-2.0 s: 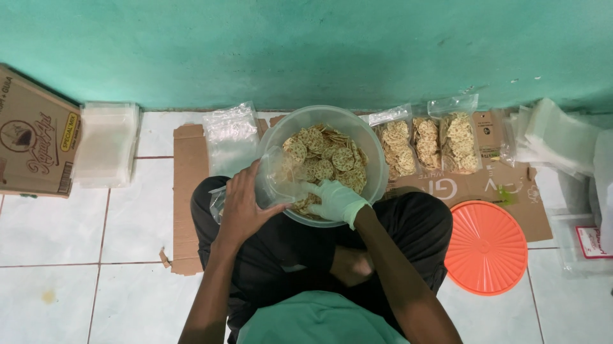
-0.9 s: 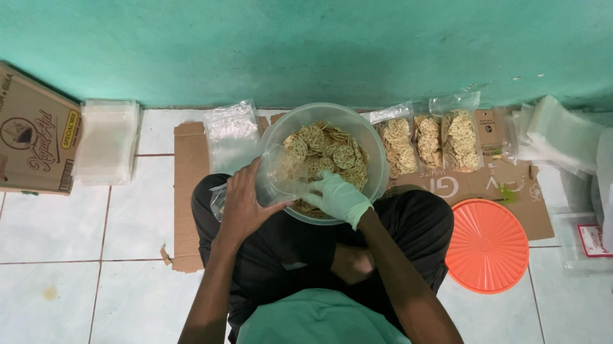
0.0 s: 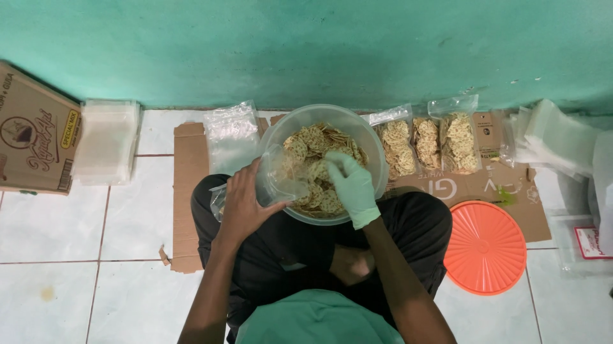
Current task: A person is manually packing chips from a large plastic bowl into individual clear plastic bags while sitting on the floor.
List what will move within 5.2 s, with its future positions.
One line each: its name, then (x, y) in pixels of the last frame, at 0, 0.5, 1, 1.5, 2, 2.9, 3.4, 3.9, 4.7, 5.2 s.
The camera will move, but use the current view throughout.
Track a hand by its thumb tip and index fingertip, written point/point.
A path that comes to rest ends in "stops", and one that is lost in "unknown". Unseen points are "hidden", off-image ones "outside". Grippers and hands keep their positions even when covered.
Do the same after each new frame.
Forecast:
right hand: (330, 168)/(328, 156) (330, 156)/(326, 140) (328, 170)/(323, 161) (344, 195)/(334, 189) (332, 191)/(335, 184) (337, 189)/(331, 176) (327, 174)/(330, 168) (330, 177)/(330, 160) (308, 162)/(298, 154) (322, 184)/(319, 175)

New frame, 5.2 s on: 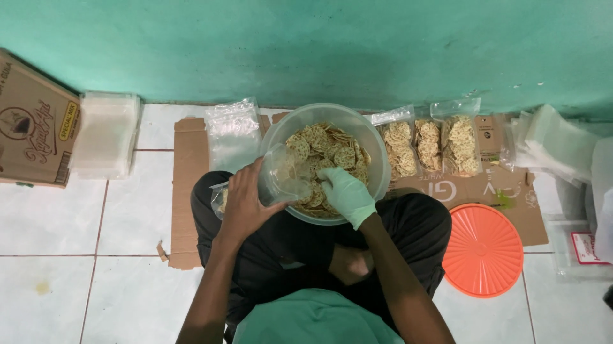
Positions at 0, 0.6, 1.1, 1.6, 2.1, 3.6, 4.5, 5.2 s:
right hand: (325, 183)/(322, 174) (322, 184)/(326, 169) (315, 214)/(312, 207) (320, 193)/(315, 189) (313, 211)/(307, 203) (328, 158)/(328, 155) (329, 185)/(331, 177) (341, 174)/(345, 157)

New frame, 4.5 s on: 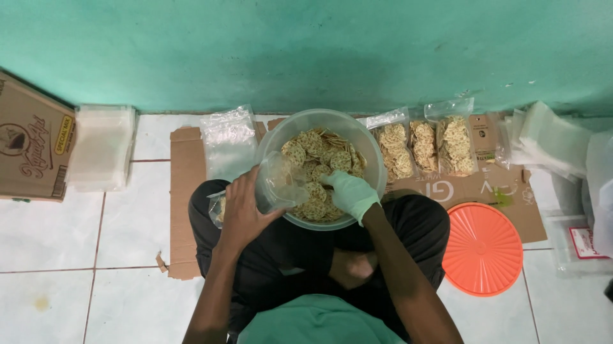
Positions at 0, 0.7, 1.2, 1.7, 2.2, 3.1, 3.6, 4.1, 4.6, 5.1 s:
left hand: (289, 209)/(261, 164) (288, 209)/(260, 165) (289, 208)/(260, 164) (288, 208)/(259, 164) (287, 208)/(258, 163) (289, 209)/(261, 166) (289, 210)/(260, 165) (289, 210)/(260, 165) (290, 208)/(260, 164) (280, 198)/(256, 158)
right hand: (324, 189)/(326, 181) (336, 177)/(340, 159) (335, 180)/(335, 154) (333, 171)/(330, 155) (331, 163)/(329, 153) (332, 179)/(329, 162) (332, 186)/(314, 154) (332, 183)/(325, 157) (333, 168)/(332, 159) (335, 166)/(331, 151)

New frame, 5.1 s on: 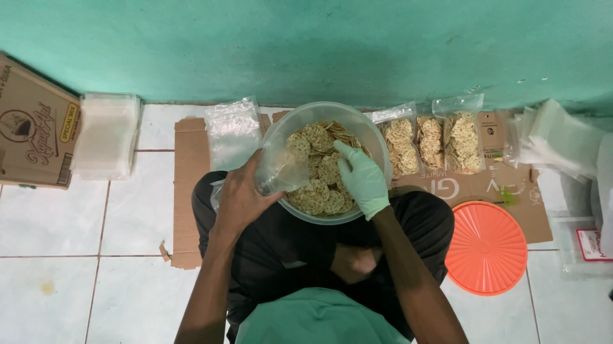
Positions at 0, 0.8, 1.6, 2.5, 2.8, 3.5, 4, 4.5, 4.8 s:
clear plastic bag: (271, 171) (274, 169) (244, 171) (261, 178) (271, 175) (277, 174) stops
round chip: hidden hidden hidden hidden hidden hidden (332, 160) (327, 161) (288, 170)
left hand: (285, 190)/(262, 149) (290, 191)/(266, 149) (271, 165)/(226, 133) (281, 190)/(256, 148) (287, 193)/(258, 148) (291, 196)/(269, 152) stops
right hand: (341, 161)/(337, 145) (327, 150)/(323, 135) (339, 163)/(333, 156) (340, 161)/(336, 154) (330, 172)/(325, 163) (301, 179)/(302, 171) (332, 169)/(330, 151) (337, 161)/(335, 141) (325, 166)/(320, 150)

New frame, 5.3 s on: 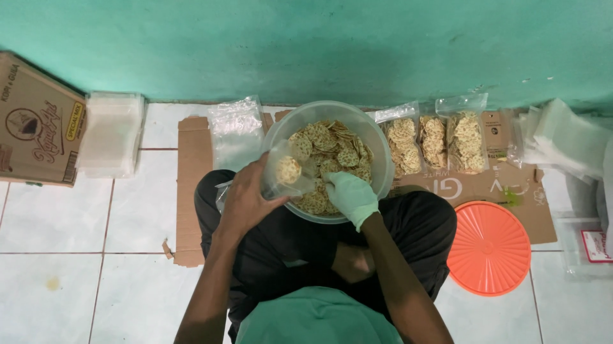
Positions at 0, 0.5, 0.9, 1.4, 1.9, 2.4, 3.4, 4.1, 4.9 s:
round chip: hidden hidden hidden hidden hidden hidden (330, 165) (290, 171) (277, 175)
right hand: (328, 184)/(327, 177) (327, 188)/(327, 174) (322, 191)/(320, 177) (322, 191)/(319, 177) (317, 199)/(317, 183) (311, 211)/(312, 182) (339, 162)/(337, 156) (315, 160)/(309, 142) (319, 199)/(321, 185)

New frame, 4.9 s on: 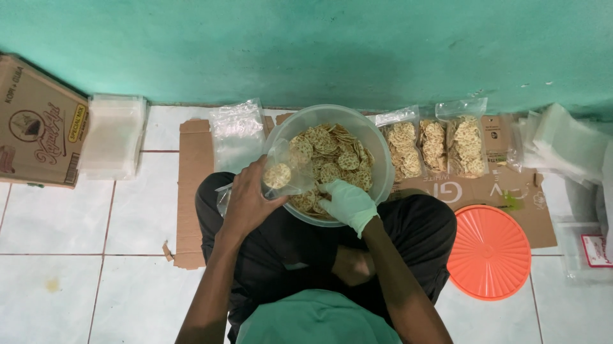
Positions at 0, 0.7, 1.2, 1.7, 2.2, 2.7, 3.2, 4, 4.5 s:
round chip: (278, 176) (263, 185) hidden hidden hidden hidden hidden hidden hidden
round chip: hidden hidden hidden hidden hidden hidden hidden (328, 175) (309, 161)
left hand: (292, 193)/(268, 156) (286, 194)/(255, 150) (291, 199)/(264, 158) stops
right hand: (320, 201)/(321, 187) (322, 197)/(322, 186) (313, 206)/(312, 186) (317, 201)/(312, 184) (322, 202)/(319, 187) (327, 197)/(324, 189) (325, 194)/(325, 191) (324, 192)/(325, 187) (321, 159)/(326, 145)

